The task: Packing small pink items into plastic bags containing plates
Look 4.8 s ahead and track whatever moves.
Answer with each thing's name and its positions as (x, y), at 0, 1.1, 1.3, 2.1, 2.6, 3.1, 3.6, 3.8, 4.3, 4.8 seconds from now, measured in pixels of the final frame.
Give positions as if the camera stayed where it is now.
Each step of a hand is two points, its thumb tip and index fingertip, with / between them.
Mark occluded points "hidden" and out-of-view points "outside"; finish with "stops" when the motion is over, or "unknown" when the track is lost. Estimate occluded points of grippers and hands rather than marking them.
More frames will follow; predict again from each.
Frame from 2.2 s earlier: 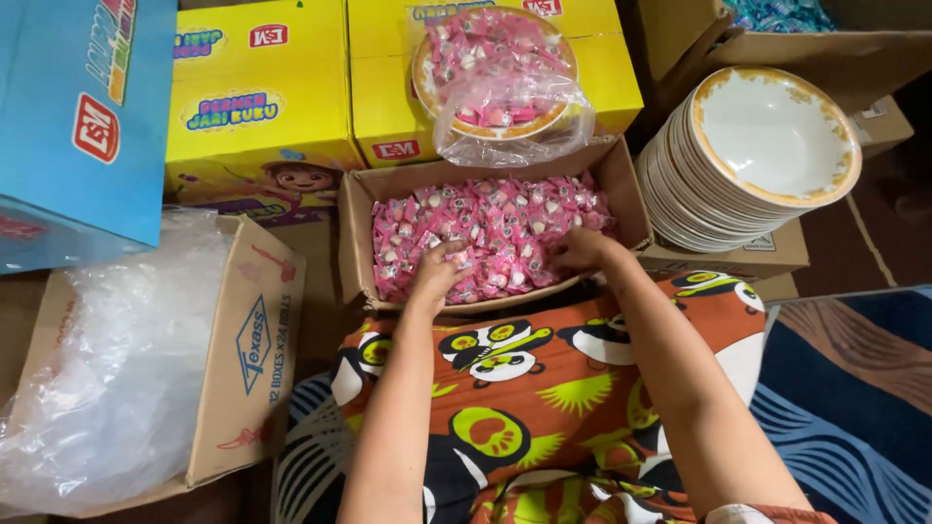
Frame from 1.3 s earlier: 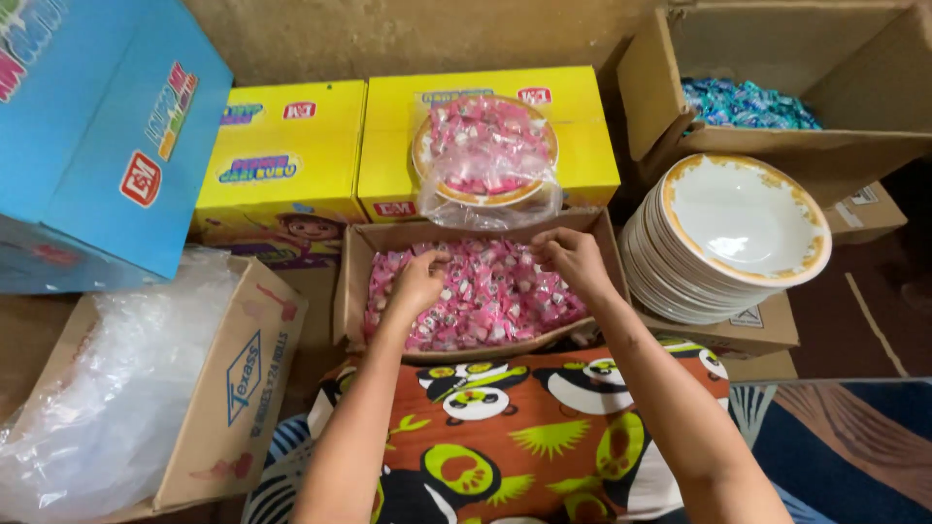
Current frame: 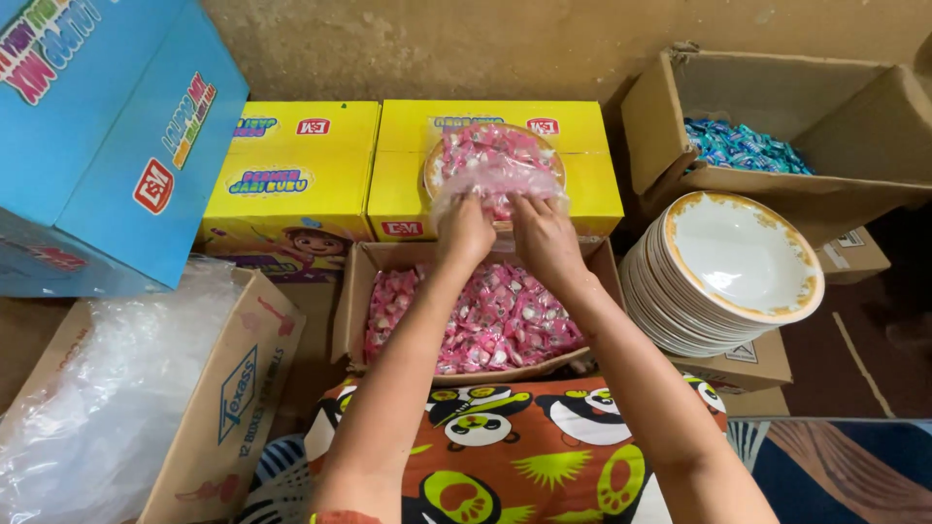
clear plastic bag: (497, 178) (497, 178) (497, 178) (497, 178) (501, 186) (501, 185) (500, 197) stops
left hand: (490, 219)/(485, 208) (448, 318)/(453, 308) (448, 332)/(450, 314) (471, 299)/(472, 307) (443, 252)/(451, 237) (454, 224)/(453, 192) (437, 247)/(441, 245) (424, 265)/(422, 263) (431, 264)/(416, 246) (430, 262)/(425, 250)
right hand: (511, 218)/(503, 200) (507, 259)/(509, 267) (530, 341)/(518, 308) (532, 310)/(527, 279) (574, 251)/(559, 238) (565, 211)/(560, 194) (570, 238)/(574, 240) (577, 264)/(579, 264) (591, 262)/(589, 236) (576, 256)/(574, 235)

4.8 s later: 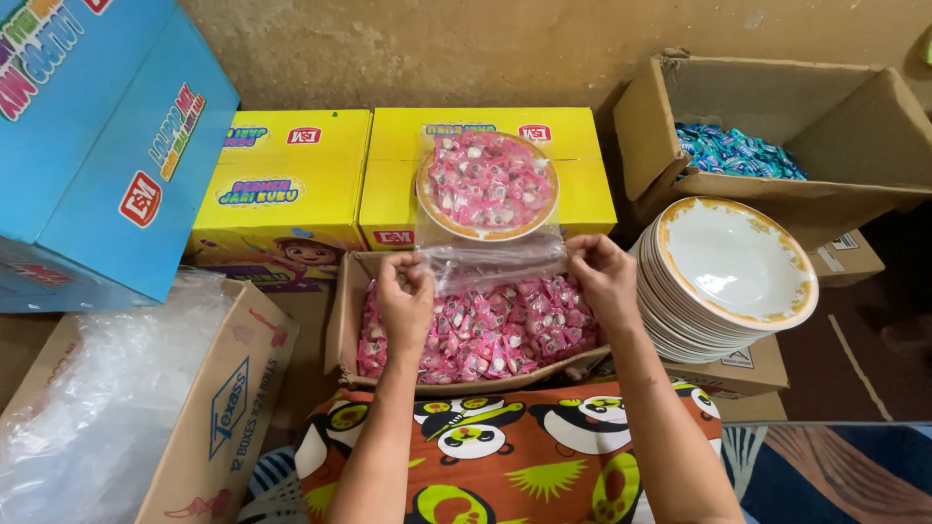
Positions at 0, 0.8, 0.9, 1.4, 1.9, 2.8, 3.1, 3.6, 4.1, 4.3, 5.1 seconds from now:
clear plastic bag: (491, 208) (488, 219) (489, 218) (488, 235) (480, 240) (488, 238) (489, 235) (490, 234) (489, 241) (487, 243) (481, 195)
left hand: (422, 273)/(417, 261) (422, 305)/(414, 291) (426, 298)/(414, 282) (403, 321)/(421, 316) (398, 328)/(397, 320) (464, 332)/(432, 306) (453, 313)/(425, 298) (405, 318)/(416, 304) (414, 341)/(429, 337) (420, 353)/(431, 342) (469, 231)/(430, 233)
right hand: (569, 265)/(567, 244) (574, 300)/(581, 291) (575, 296)/(573, 294) (579, 328)/(569, 325) (523, 263)/(527, 259) (542, 342)/(553, 300) (568, 293)/(569, 287) (586, 301)/(570, 318) (575, 335)/(572, 325) (561, 345)/(564, 334) (512, 211)/(505, 230)

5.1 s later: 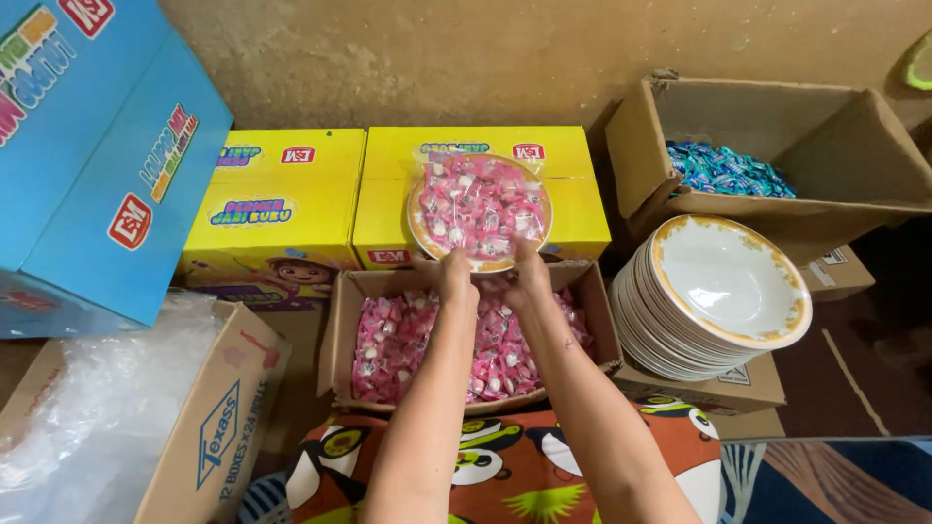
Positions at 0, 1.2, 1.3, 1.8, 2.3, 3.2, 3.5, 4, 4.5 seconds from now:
gold-rimmed plate of pink candies: (479, 211) (654, 357) (675, 369) (735, 426) (878, 515) (770, 479) (742, 469) (775, 472) (775, 472)
clear plastic bag: (479, 211) (651, 347) (671, 358) (730, 417) (871, 505) (768, 477) (741, 467) (775, 471) (775, 471)
left hand: (467, 248)/(428, 249) (582, 362)/(545, 299) (601, 354)/(598, 294) (629, 348)/(654, 335) (794, 422)/(826, 428) (693, 428)/(698, 434) (667, 427)/(661, 424) (799, 410)/(805, 390) (682, 274)/(665, 241)
right hand: (510, 229)/(503, 247) (724, 400)/(701, 350) (741, 412)/(715, 353) (822, 484)/(796, 419) outside (831, 443)/(804, 439) (802, 439)/(793, 445) (888, 408)/(890, 409) (769, 305)/(803, 300)

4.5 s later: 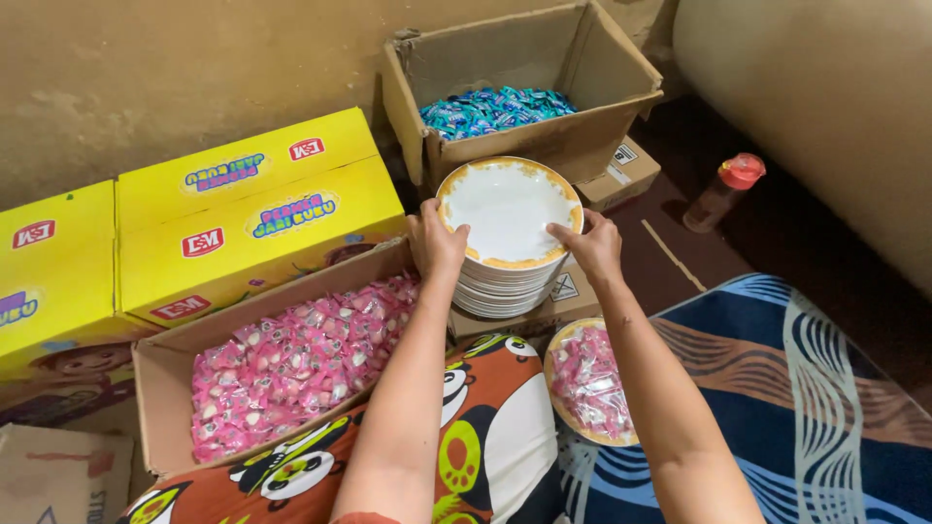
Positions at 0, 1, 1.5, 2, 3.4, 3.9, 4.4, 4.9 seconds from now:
white gold-rimmed plate: (508, 213) (249, 212) (250, 220) stops
clear plastic bag: hidden hidden hidden hidden outside (12, 448) (132, 431) (105, 346)
left hand: (465, 229)/(438, 204) (183, 266)/(150, 230) (196, 263)/(175, 239) outside outside (51, 510)/(32, 481) (83, 507)/(119, 476) outside
right hand: (547, 230)/(577, 214) (329, 209)/(351, 186) (316, 211)/(338, 189) (70, 309)/(49, 276) outside/(10, 489) (127, 427)/(135, 428) (237, 279)/(258, 240) (253, 227)/(243, 224)

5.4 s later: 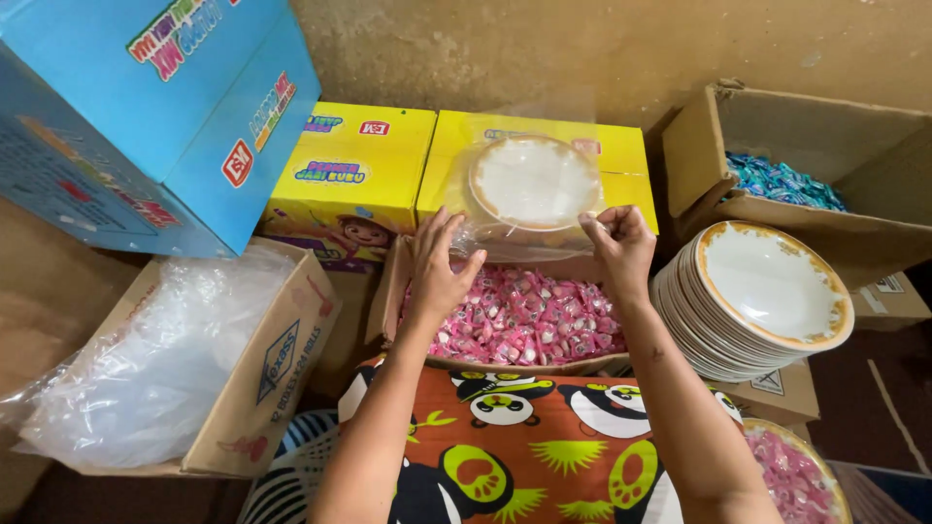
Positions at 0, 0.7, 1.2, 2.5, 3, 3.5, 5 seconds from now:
white gold-rimmed plate: (534, 182) (534, 182) (553, 197) (562, 230) (542, 197) (530, 192) (524, 171)
clear plastic bag: (524, 189) (515, 190) (517, 185) (541, 183) (539, 178) (532, 208) (523, 193)
left hand: (484, 256)/(464, 217) (441, 228)/(442, 220) (432, 221)/(428, 208) (496, 257)/(505, 248) (484, 231)/(483, 224) (474, 271)/(474, 263) (470, 215)/(469, 215)
right hand: (582, 217)/(599, 221) (579, 238)/(588, 222) (593, 218)/(604, 219) (598, 262)/(637, 252) (539, 265)/(534, 248) (487, 236)/(491, 228) (598, 214)/(591, 201)

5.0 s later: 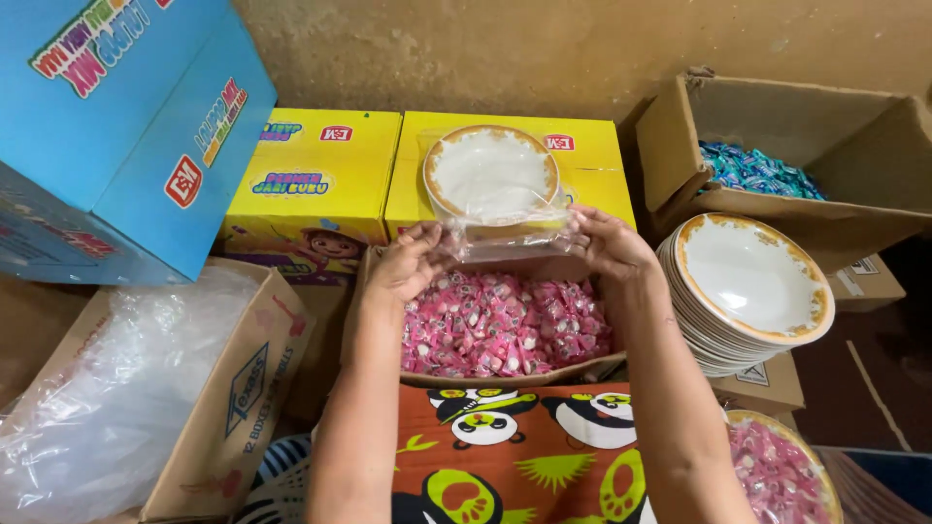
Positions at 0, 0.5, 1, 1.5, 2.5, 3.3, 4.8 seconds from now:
left hand: (442, 226)/(442, 226) (460, 217)/(455, 203) (447, 208)/(454, 199) (441, 246)/(441, 237) (435, 194)/(435, 194) (453, 215)/(462, 228) (462, 343)/(465, 338)
right hand: (576, 217)/(568, 205) (575, 205)/(568, 202) (554, 221)/(550, 215) (588, 254)/(579, 237) (578, 202)/(561, 203) (538, 237)/(546, 200) (535, 329)/(529, 322)

